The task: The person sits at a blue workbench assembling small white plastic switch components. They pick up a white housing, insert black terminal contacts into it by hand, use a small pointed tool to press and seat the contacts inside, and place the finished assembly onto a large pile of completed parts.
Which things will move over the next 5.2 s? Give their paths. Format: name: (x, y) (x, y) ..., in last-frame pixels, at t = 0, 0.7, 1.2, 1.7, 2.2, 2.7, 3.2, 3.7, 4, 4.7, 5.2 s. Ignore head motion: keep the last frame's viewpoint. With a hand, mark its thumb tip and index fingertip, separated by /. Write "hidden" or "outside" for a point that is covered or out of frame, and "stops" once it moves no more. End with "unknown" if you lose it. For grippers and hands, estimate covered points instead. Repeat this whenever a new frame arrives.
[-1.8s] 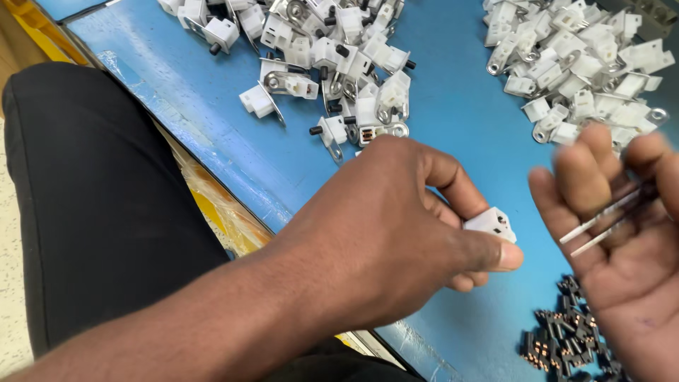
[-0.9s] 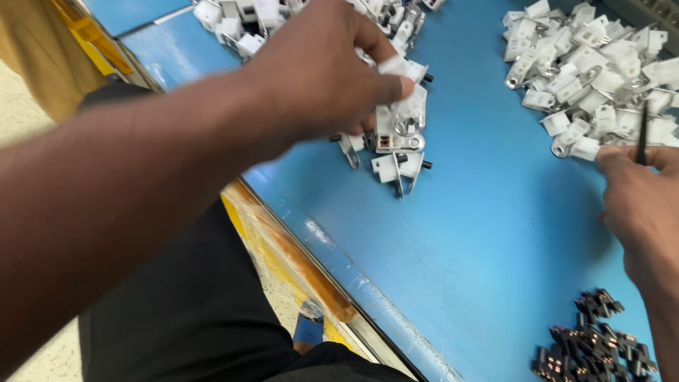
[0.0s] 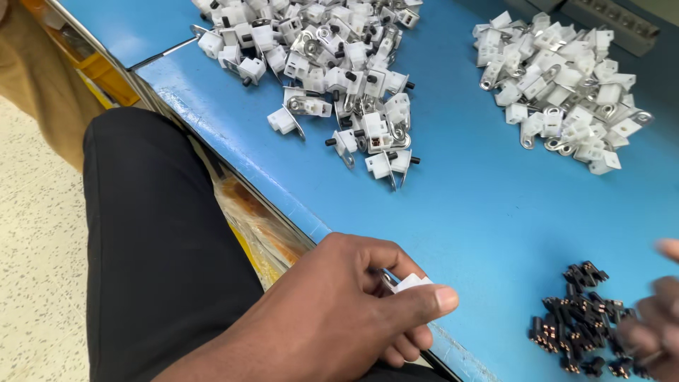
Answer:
black metal tweezers: hidden hidden (595, 149) (597, 113) (553, 124) (523, 87) (531, 114) (541, 88) (544, 82) (618, 188) (600, 169)
white switch housing: (410, 284) (411, 247) (416, 232) (418, 183) (423, 155) (430, 156) (452, 167) (369, 37) (357, 52) (332, 81) (332, 81)
white switch housing: hidden hidden hidden hidden hidden hidden hidden hidden (530, 91) (450, 203) (460, 162)
black terminal contact: hidden (569, 207) (569, 207) (499, 151) (478, 154) (455, 158) hidden hidden hidden hidden hidden
left hand: (447, 293)/(425, 315) (439, 258)/(417, 266) (447, 239)/(429, 256) (454, 182)/(436, 204) (440, 142)/(420, 169) (449, 158)/(429, 165) (471, 163)/(464, 173) (393, 52)/(369, 15) (417, 147)/(406, 141) (462, 214)/(463, 220) (496, 176)/(470, 203)
right hand: (625, 269)/(609, 245) (574, 223)/(592, 223) (538, 161)/(560, 180) (504, 121)/(500, 122) (460, 134)/(462, 141) (553, 43)/(544, 32) (574, 94)/(558, 93) (525, 113)/(544, 83) (522, 106)/(540, 80) (547, 208)/(567, 189) (565, 100)/(561, 108)

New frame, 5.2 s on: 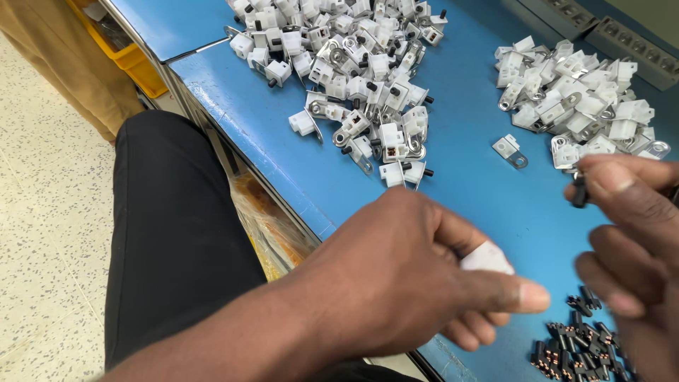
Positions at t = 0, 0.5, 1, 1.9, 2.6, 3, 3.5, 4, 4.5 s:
black metal tweezers: (639, 260) (618, 238) (593, 213) (589, 183) (511, 130) (626, 252) (635, 245) (580, 159) (510, 145)
white switch housing: (487, 260) (514, 243) (485, 248) (421, 231) hidden hidden hidden hidden hidden
white switch housing: (508, 150) (508, 150) (508, 150) (508, 150) (483, 134) (402, 233) (395, 240) (427, 208) (425, 182)
black terminal contact: (579, 190) (549, 216) hidden hidden hidden hidden hidden hidden hidden
black terminal contact: hidden hidden hidden hidden hidden hidden (553, 263) (508, 193) (439, 188)
left hand: (531, 295)/(493, 307) (569, 286)/(526, 302) (523, 285)/(474, 283) (442, 262)/(398, 247) (445, 164)/(424, 172) (443, 219)/(434, 239) (433, 252)/(408, 265) (467, 234)/(435, 253) (476, 202)/(444, 227)
right hand: (609, 188)/(602, 191) (571, 236)/(557, 232) (625, 168)/(609, 148) (556, 183)/(543, 164) (481, 138)/(494, 150) (594, 276)/(585, 255) (586, 253)/(599, 250) (509, 167)/(509, 171) (490, 148)/(478, 145)

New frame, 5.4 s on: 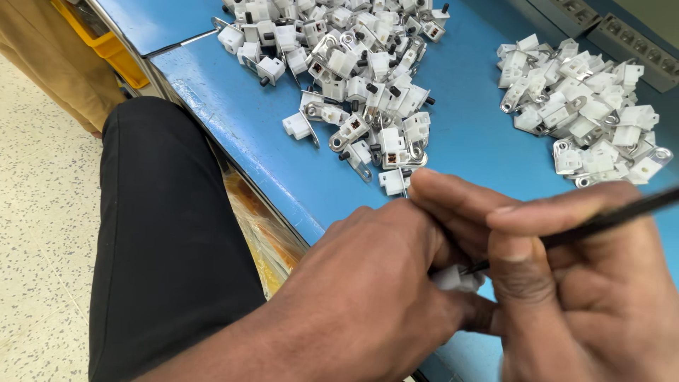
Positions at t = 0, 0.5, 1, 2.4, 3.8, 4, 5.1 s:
black metal tweezers: (578, 230) (619, 152) (572, 214) (622, 184) (528, 254) (574, 297) hidden
white switch housing: (456, 279) (402, 61) hidden hidden hidden hidden hidden
white switch housing: hidden (593, 161) (518, 228) (485, 232) hidden hidden hidden
white switch housing: hidden hidden hidden hidden (497, 287) (498, 346) (275, 344)
left hand: (544, 303)/(484, 279) (442, 94)/(399, 58) (504, 249)/(445, 207) (505, 261)/(476, 256) (526, 349)/(504, 265) (507, 361)/(473, 353) (289, 338)/(281, 338)
right hand: (519, 219)/(523, 208) (578, 171)/(628, 155) (549, 244)/(538, 237) outside/(664, 142) (554, 282)/(530, 318) (561, 337)/(533, 346) unknown

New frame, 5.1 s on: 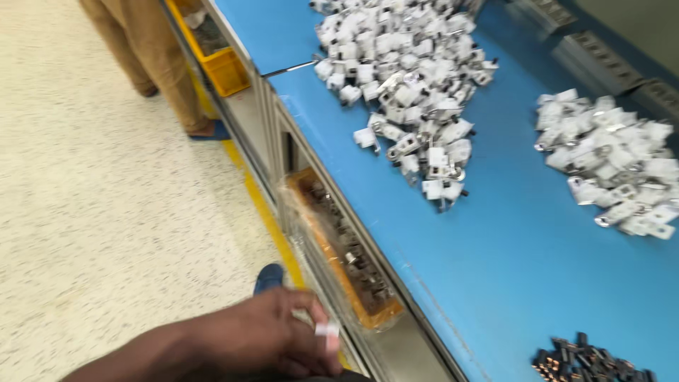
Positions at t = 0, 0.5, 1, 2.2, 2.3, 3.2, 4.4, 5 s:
black metal tweezers: hidden hidden (620, 380) (633, 371) (632, 365) outside outside outside
white switch housing: (327, 331) (323, 339) (340, 309) hidden hidden (386, 364) (557, 221) (596, 261)
black terminal contact: hidden hidden hidden hidden hidden outside (593, 204) (621, 267)
left hand: (342, 327)/(330, 329) (340, 350)/(320, 344) (352, 321)/(334, 305) outside outside outside/(382, 369) (565, 238)/(538, 248) (634, 293)/(603, 279)

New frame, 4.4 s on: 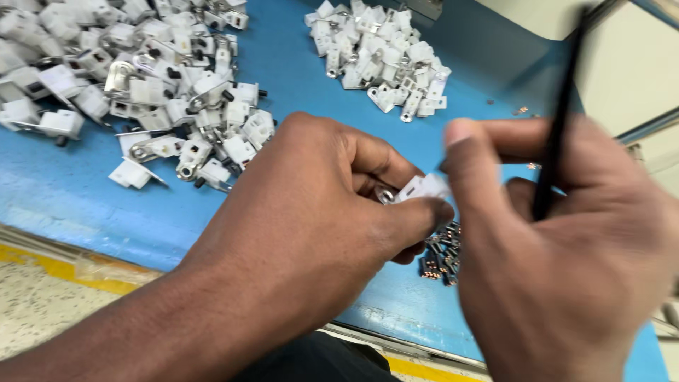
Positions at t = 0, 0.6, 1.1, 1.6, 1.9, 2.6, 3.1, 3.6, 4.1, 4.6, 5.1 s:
black metal tweezers: (558, 127) (560, 168) (603, 125) (376, 100) (457, 162) (543, 180) (516, 151) (558, 199) (591, 119) (438, 107) (447, 100)
white switch housing: (420, 191) (455, 191) (474, 213) (209, 59) hidden hidden hidden hidden hidden hidden hidden
white switch housing: hidden hidden hidden (389, 94) (390, 178) (412, 242) (411, 210) (454, 190) (464, 204) (302, 144) hidden
black terminal contact: (443, 167) (472, 185) hidden hidden hidden hidden hidden hidden hidden hidden hidden
left hand: (438, 212)/(417, 221) (493, 208)/(463, 198) (501, 226)/(490, 234) (228, 58)/(212, 36) (397, 175)/(367, 147) (437, 255)/(410, 261) (445, 223)/(416, 227) (484, 207)/(445, 211) (480, 235)/(450, 228) (315, 161)/(307, 151) (346, 133)/(329, 79)
right hand: (466, 114)/(477, 126) (558, 115)/(512, 130) (537, 140)/(513, 133) (383, 103)/(396, 96) (399, 199)/(398, 192) (510, 204)/(507, 198) (485, 168)/(479, 171) (497, 182)/(489, 160) (573, 117)/(553, 104) (432, 134)/(416, 135) (419, 117)/(416, 132)

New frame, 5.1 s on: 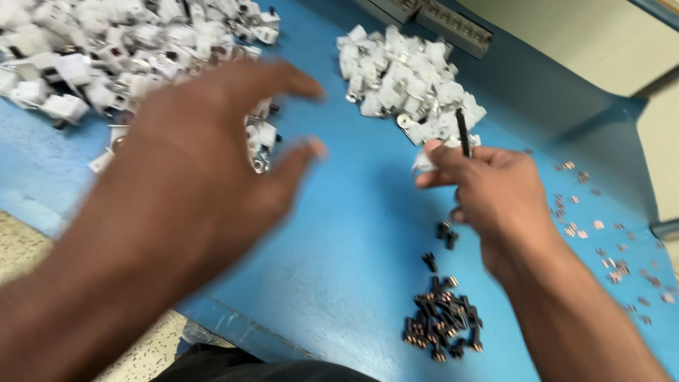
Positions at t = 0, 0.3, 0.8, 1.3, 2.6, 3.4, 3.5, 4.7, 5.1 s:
black metal tweezers: (464, 136) (445, 190) (546, 159) hidden (496, 149) (415, 261) (491, 231) hidden (621, 165)
white switch housing: (426, 159) (375, 228) (401, 215) (395, 228) (411, 247) hidden hidden hidden hidden
white switch housing: hidden hidden (443, 176) (443, 176) hidden (353, 263) (346, 247) (411, 238) (468, 256)
black terminal contact: hidden hidden (461, 192) (410, 226) hidden hidden hidden hidden hidden
black terminal contact: (452, 240) (452, 240) (452, 240) (452, 240) hidden hidden hidden (438, 243) (488, 257)
left hand: (324, 148)/(317, 89) (393, 240)/(380, 248) (409, 236)/(393, 226) (397, 252)/(395, 242) (431, 256)/(426, 268) (396, 259)/(359, 296) (367, 268)/(348, 283) (446, 261)/(437, 264) (501, 299)/(478, 316)
right hand: (429, 149)/(426, 165) (430, 204)/(423, 236) (485, 175)/(472, 181) (464, 194)/(441, 196) (484, 174)/(460, 159) (377, 279)/(382, 243) (437, 259)/(446, 248) (515, 169)/(494, 175) (613, 164)/(577, 158)

